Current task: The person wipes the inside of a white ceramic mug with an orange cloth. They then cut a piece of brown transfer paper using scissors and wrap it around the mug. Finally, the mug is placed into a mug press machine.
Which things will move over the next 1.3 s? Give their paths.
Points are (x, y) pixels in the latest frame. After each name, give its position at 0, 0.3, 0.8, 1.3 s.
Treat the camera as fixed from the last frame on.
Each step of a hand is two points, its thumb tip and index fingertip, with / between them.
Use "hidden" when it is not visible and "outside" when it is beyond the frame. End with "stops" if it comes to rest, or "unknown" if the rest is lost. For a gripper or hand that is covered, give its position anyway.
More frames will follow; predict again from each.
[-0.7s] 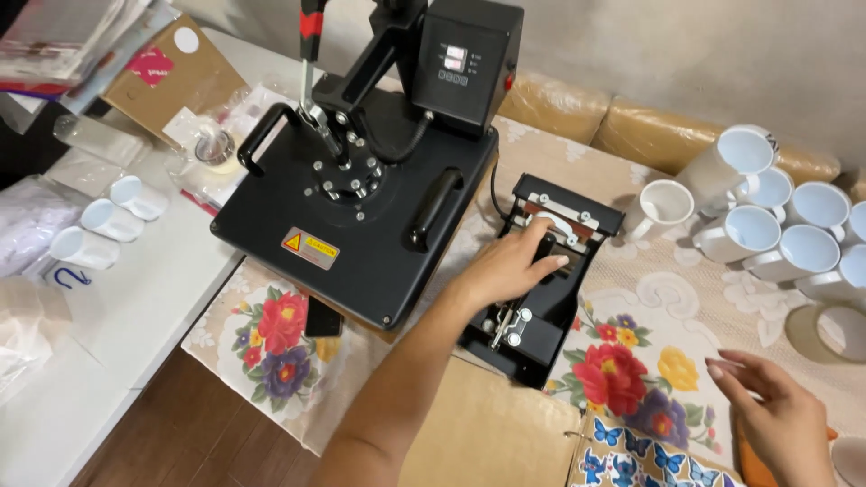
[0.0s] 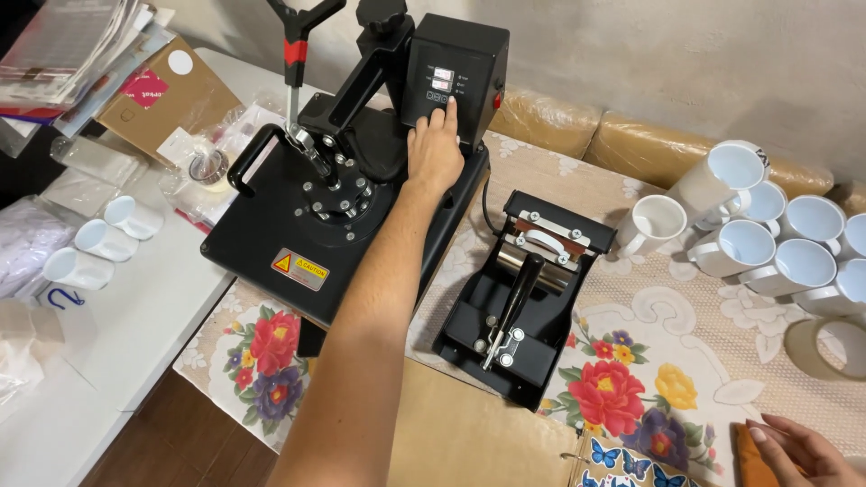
left hand: (454, 138)/(449, 96) (462, 146)/(445, 100) (355, 369)/(299, 360) (340, 338)/(290, 329)
right hand: (751, 431)/(758, 421) (739, 426)/(748, 413) (707, 413)/(711, 397) (702, 408)/(708, 392)

